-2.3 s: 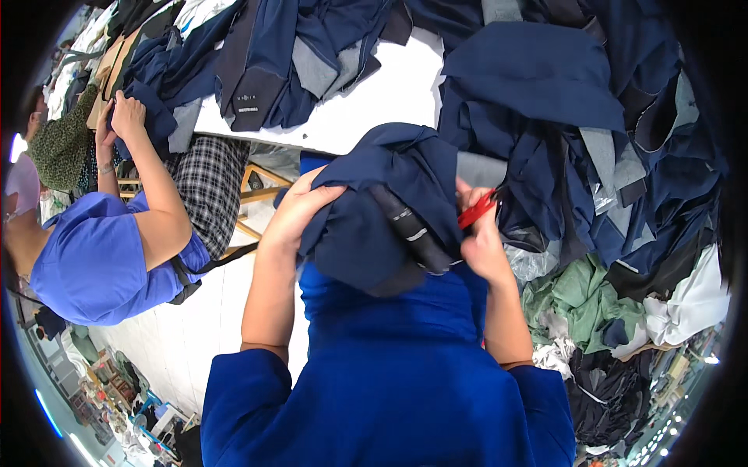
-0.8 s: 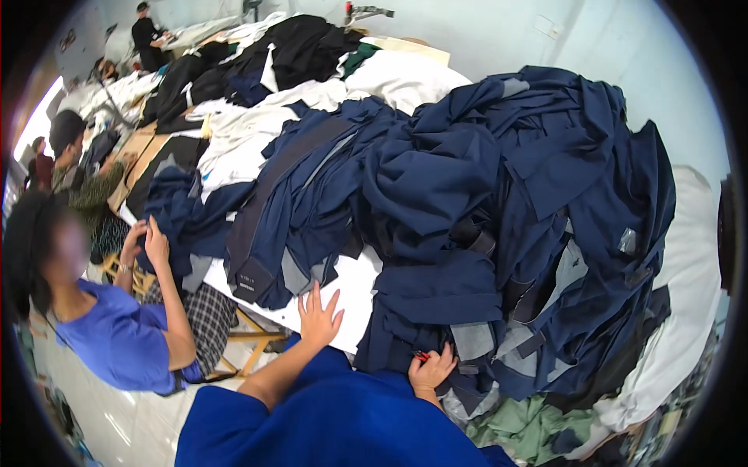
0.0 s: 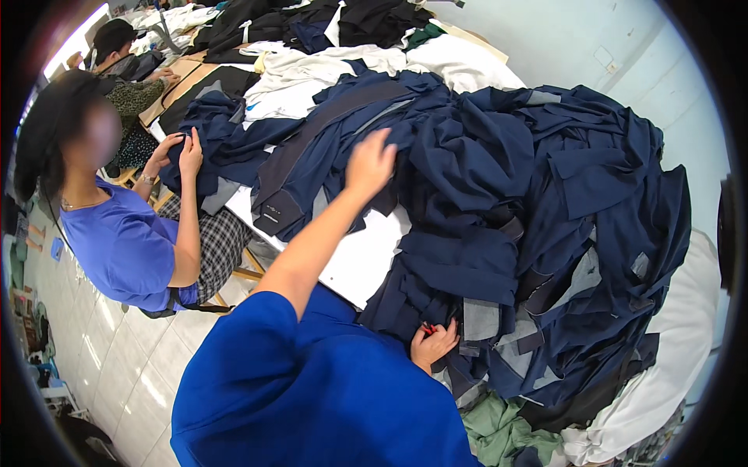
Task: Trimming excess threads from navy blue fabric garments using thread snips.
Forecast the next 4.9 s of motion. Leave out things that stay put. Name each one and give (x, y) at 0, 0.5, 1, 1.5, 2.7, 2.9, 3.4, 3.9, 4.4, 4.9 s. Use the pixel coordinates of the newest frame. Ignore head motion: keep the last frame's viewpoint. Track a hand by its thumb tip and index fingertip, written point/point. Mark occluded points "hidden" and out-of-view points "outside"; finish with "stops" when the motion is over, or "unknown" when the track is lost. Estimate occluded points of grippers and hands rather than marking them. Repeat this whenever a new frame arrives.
red thread snips: (428, 330) (439, 311) (385, 323) (535, 350) (415, 326) (424, 328) (426, 325) (453, 332) (493, 347) (471, 350)
navy garment with dark waistband: (313, 158) (333, 250) (332, 331) (399, 305) (382, 305) (387, 311) (383, 305) (380, 292) (410, 294) (405, 312)
left hand: (392, 152)/(386, 132) (379, 315)/(365, 318) (323, 261)/(326, 257) (318, 256)/(322, 246) (425, 274)/(409, 253) (419, 284)/(404, 259) (371, 269)/(369, 273) (337, 214)/(342, 211) (411, 258)/(424, 238) (413, 297)/(397, 289)
right hand: (428, 325)/(438, 327) (441, 311)/(442, 313) (368, 325)/(381, 326) (507, 341)/(517, 319) (402, 322)/(410, 312) (411, 319)/(411, 312) (416, 314)/(414, 320) (449, 322)/(446, 324) (501, 342)/(496, 330) (478, 354)/(481, 326)

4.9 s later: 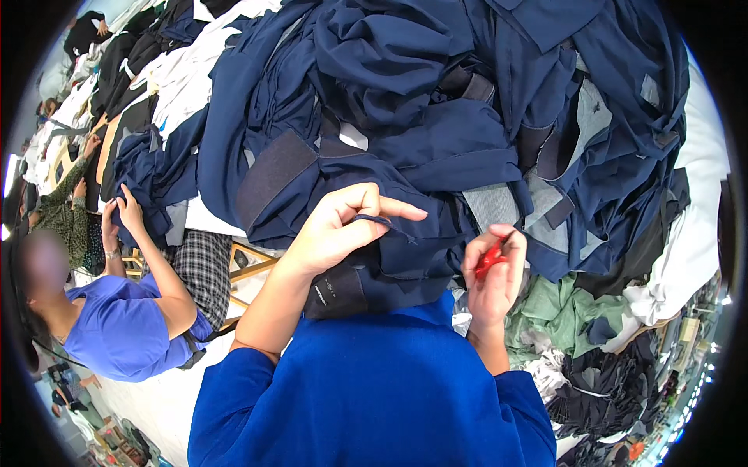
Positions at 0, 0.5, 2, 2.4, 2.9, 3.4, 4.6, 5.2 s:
red thread snips: (490, 259) (435, 252) (433, 233) (430, 233) (427, 234) (424, 233) (424, 242) (422, 235)
navy garment with dark waistband: (395, 239) (391, 244) (382, 247) (379, 249) hidden hidden (378, 252) (378, 258)
left hand: (384, 225)/(360, 225) (400, 213)/(403, 193) (398, 215)/(413, 209) (395, 214)/(410, 208) unknown
right hand: (500, 264)/(491, 222) (432, 262)/(425, 233) (437, 239)/(430, 232) (433, 239)/(425, 234) (431, 240)/(425, 234) (426, 242)/(420, 239) (433, 237)/(423, 250) (431, 237)/(428, 250)

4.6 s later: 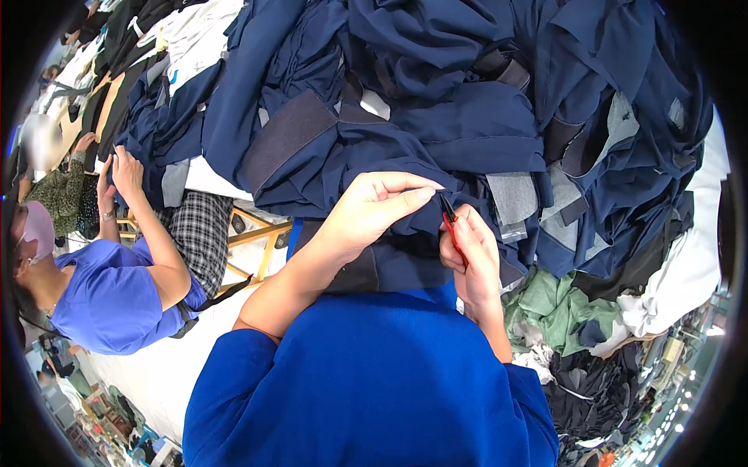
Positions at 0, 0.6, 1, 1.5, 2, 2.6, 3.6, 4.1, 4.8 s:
red thread snips: (451, 222) (450, 214) (485, 235) (479, 211) (465, 229) (463, 227) (468, 231) (453, 224) (480, 238)
navy garment with dark waistband: (403, 228) (403, 234) (351, 196) (401, 226) (408, 230) (403, 232) (410, 234) (411, 232) (413, 242)
left hand: (426, 195)/(442, 190) (433, 198)/(445, 194) (439, 206)/(449, 201) (424, 213)/(437, 209) (419, 197)/(435, 189) (420, 201)/(435, 195) (422, 205)/(436, 195) (418, 198)/(435, 192) (424, 218)/(436, 214)
right hand: (462, 217)/(448, 230) (460, 217)/(453, 231) (489, 222)/(475, 203) (453, 213)/(450, 209) (446, 225)/(463, 191) (446, 226)/(459, 191) (450, 227)/(464, 195) (463, 203)/(435, 195) (451, 230)/(463, 195)

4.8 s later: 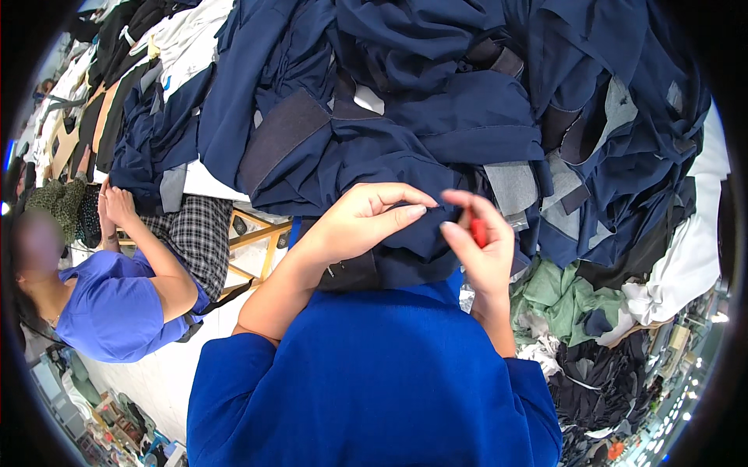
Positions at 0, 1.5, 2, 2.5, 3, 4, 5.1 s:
red thread snips: (478, 230) (460, 227) (459, 228) (458, 224) (481, 204) (630, 290) (625, 391)
navy garment with dark waistband: (409, 237) (409, 238) (409, 238) (409, 239) (412, 240) (434, 229) (384, 238)
left hand: (419, 212)/(432, 207) (419, 198)/(426, 155) (416, 192)/(421, 148) (422, 200)/(426, 154) (423, 205)/(426, 150) (300, 171)/(303, 160) (205, 141)/(209, 141)
right hand: (448, 223)/(460, 187) (442, 226)/(450, 199) (442, 228)/(449, 202) (441, 224)/(448, 196) (462, 214)/(477, 187) (647, 293)/(646, 269) (637, 402)/(635, 407)

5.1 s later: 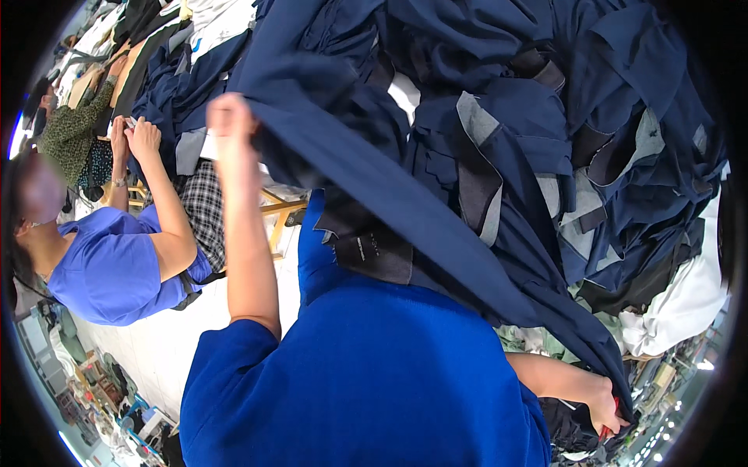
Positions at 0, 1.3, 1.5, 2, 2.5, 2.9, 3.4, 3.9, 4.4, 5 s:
red thread snips: (610, 418) (494, 221) (494, 217) (500, 204) (485, 208) (506, 200) (503, 199) (477, 221) stops
navy garment with dark waistband: (415, 228) (376, 228) (388, 222) (406, 220) (417, 234) (428, 241) (427, 235) (429, 236) (427, 240) (422, 237)
left hand: (239, 101)/(243, 102) (134, 47)/(171, 11) (378, 79)/(406, 100) (411, 125)/(435, 137) (445, 180)/(442, 181) (434, 232)/(428, 209) (431, 197)/(435, 188) (436, 197)/(439, 186) (440, 207)/(445, 196) (441, 199)/(452, 215)
right hand: (619, 431)/(617, 435) (475, 209)/(466, 198) (480, 201)/(467, 198) (471, 191)/(485, 207) (456, 203)/(470, 199) (483, 196)/(488, 187) (497, 193)/(498, 180) (461, 222)/(464, 205) (465, 214)/(468, 200) (457, 223)/(459, 199)

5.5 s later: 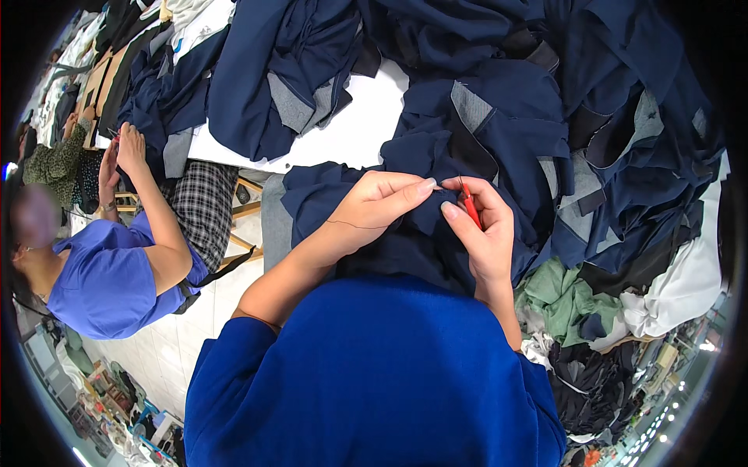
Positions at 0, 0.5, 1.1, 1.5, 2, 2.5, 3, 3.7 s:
red thread snips: (469, 204) (468, 203) (460, 213) (460, 212) (494, 196) (490, 189) (487, 187) (460, 211)
left hand: (430, 183)/(441, 201) (427, 183)/(439, 199) (416, 173)/(434, 185) (424, 177)/(429, 202) (428, 183)/(438, 190) (432, 207)/(438, 197) (417, 198)/(424, 183) (417, 191)/(428, 175)
right hand: (444, 208)/(448, 184) (444, 204)/(451, 178) (446, 208)/(459, 179) (447, 207)/(460, 178) (468, 200)/(468, 167) (455, 188)/(454, 187) (465, 198)/(475, 158) (440, 212)/(452, 168)

